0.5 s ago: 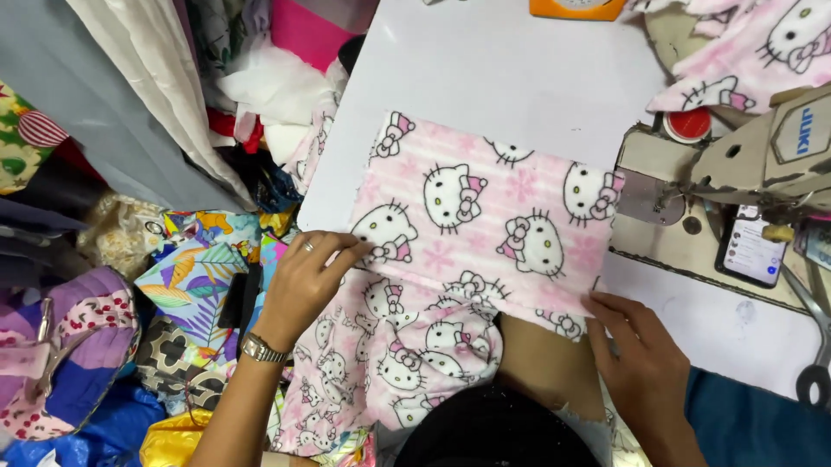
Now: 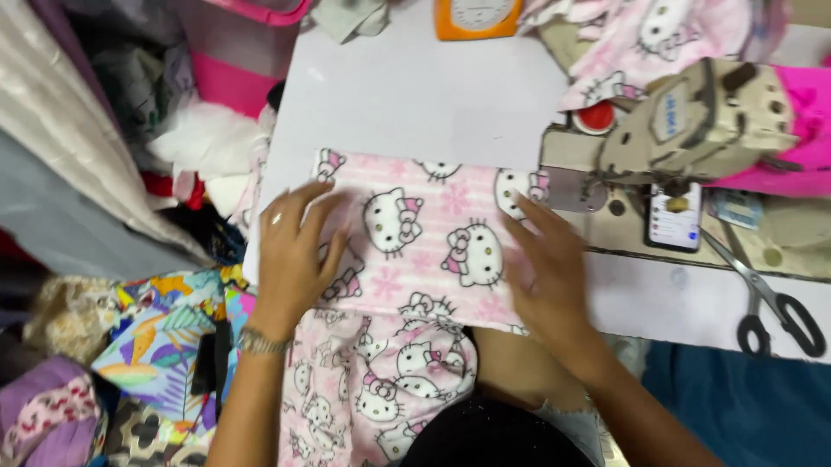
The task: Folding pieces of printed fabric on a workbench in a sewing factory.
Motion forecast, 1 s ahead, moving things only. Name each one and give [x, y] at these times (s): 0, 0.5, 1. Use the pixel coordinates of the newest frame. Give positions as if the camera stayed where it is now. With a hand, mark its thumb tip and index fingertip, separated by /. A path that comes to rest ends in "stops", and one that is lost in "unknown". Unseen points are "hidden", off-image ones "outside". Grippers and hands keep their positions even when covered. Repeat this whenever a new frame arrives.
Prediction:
left hand: [349, 226]/[342, 196] [414, 197]/[387, 145] [580, 44]/[598, 6]
right hand: [502, 245]/[497, 216] [448, 219]/[484, 169] [591, 266]/[580, 259]

